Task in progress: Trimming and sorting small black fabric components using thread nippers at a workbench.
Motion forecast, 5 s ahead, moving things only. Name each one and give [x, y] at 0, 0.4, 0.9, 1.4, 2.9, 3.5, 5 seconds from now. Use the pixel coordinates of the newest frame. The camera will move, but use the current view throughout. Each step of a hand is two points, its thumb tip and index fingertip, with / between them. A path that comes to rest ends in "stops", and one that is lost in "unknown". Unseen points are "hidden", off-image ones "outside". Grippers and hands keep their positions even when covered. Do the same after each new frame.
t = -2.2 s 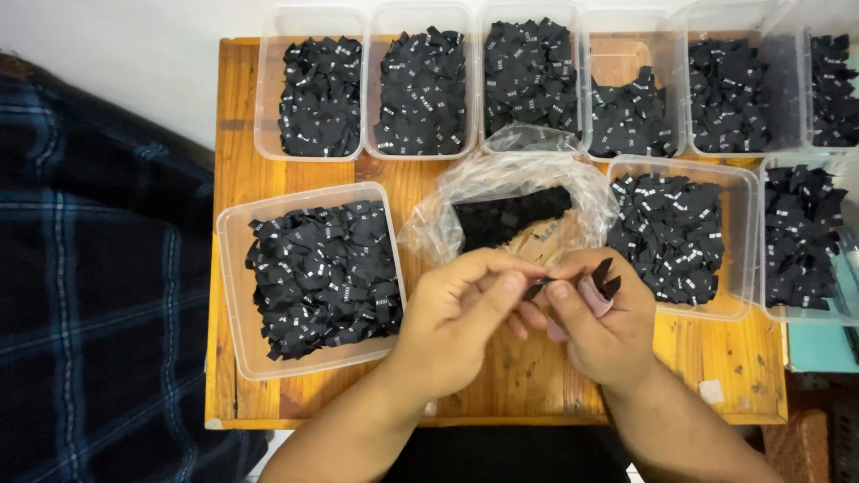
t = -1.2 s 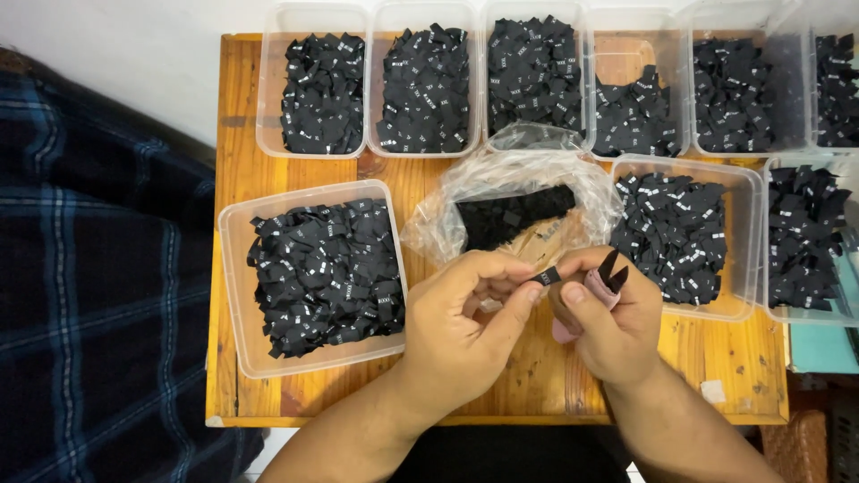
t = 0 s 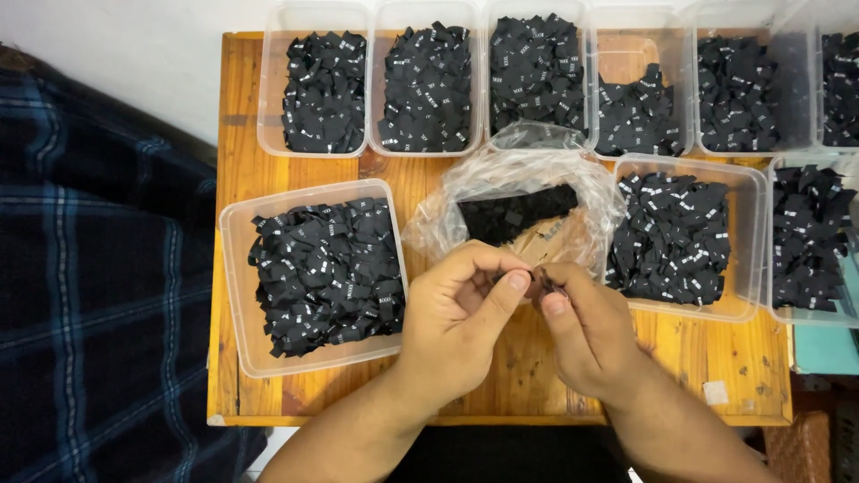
pink thread nippers: [553, 290] [551, 289] [549, 290] [547, 287] [697, 137] [682, 127] [649, 349]
left hand: [522, 275]/[530, 273] [526, 278]/[531, 276] [529, 278]/[534, 279] [532, 274]/[538, 269] [422, 280]/[423, 261] [401, 280]/[411, 262] [363, 298]/[363, 296]
right hand: [552, 299]/[530, 286] [544, 298]/[527, 286] [545, 297]/[529, 291] [554, 284]/[525, 297] [646, 124]/[641, 141] [640, 118]/[640, 100] [617, 327]/[637, 329]

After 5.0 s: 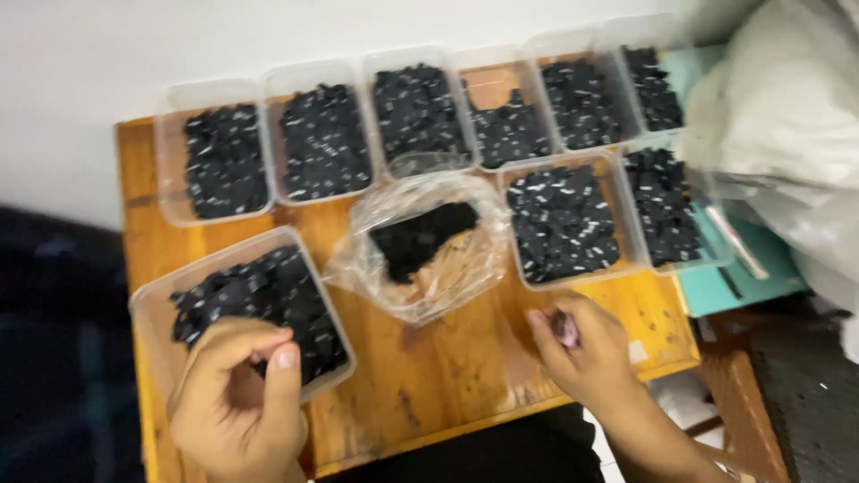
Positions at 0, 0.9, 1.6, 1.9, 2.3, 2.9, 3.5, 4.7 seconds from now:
pink thread nippers: [565, 329] [469, 366] [468, 361] [469, 349] [480, 270] [493, 256] [492, 278] [459, 277]
small black fabric label: hidden hidden hidden [288, 342] [426, 277] [440, 264] [443, 284] [416, 265]
left hand: [282, 339]/[283, 338] [273, 340]/[291, 335] [295, 341]/[280, 346] [293, 346]/[300, 332] [390, 280]/[401, 289] [415, 268]/[425, 277] [412, 293]/[426, 301] [413, 271]/[420, 251]
right hand: [535, 317]/[552, 314] [439, 377]/[437, 361] [439, 372]/[436, 360] [440, 363]/[435, 347] [450, 276]/[443, 273] [460, 266]/[456, 259] [457, 286]/[458, 291] [459, 282]/[438, 287]

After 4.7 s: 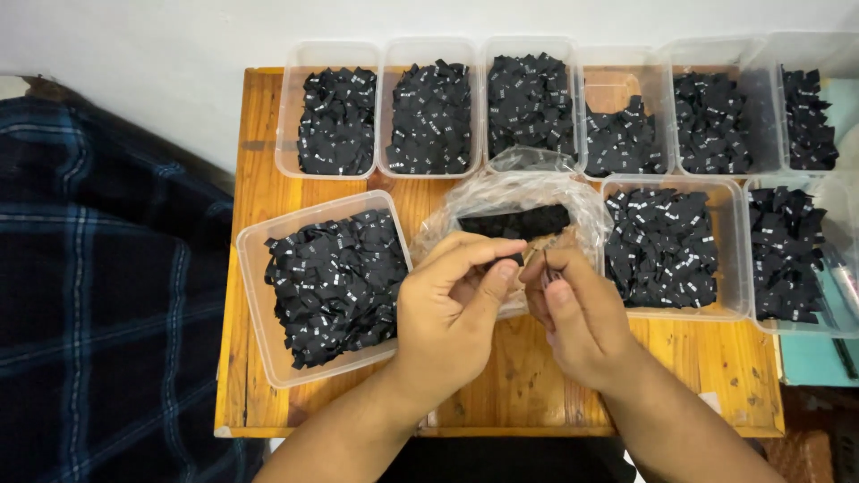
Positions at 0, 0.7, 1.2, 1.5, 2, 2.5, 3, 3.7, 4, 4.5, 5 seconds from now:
pink thread nippers: [550, 280] [538, 280] [536, 281] [539, 282] [538, 282] [537, 281] stops
small black fabric label: [514, 259] [520, 269] stops
left hand: [510, 264]/[521, 246] [514, 270]/[523, 266] stops
right hand: [552, 286]/[523, 285] [537, 293]/[530, 299] [537, 293]/[523, 294] [536, 294]/[524, 300] [536, 293]/[524, 301] [536, 294]/[521, 300] [534, 293]/[522, 301] [537, 287]/[514, 306] stops

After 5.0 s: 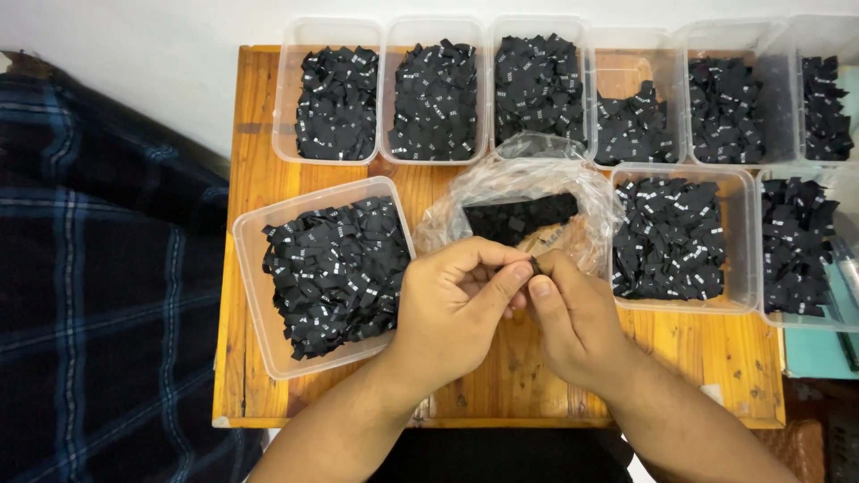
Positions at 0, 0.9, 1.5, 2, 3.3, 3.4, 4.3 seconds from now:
pink thread nippers: [538, 272] [533, 269] [527, 300] [529, 308] [576, 284] [577, 283] [591, 291]
small black fabric label: [530, 263] [524, 261] [513, 254] [512, 255] [531, 267] [531, 263] [539, 269]
left hand: [522, 264]/[530, 262] [518, 261]/[525, 260] [507, 259]/[517, 260] [507, 257]/[515, 261] [519, 255]/[528, 242] [520, 256]/[524, 240] [527, 262]/[528, 252]
right hand: [543, 276]/[519, 295] [542, 272]/[518, 301] [532, 267]/[509, 308] [531, 263]/[512, 298] [541, 282]/[540, 268] [542, 282]/[541, 268] [550, 267]/[555, 262]

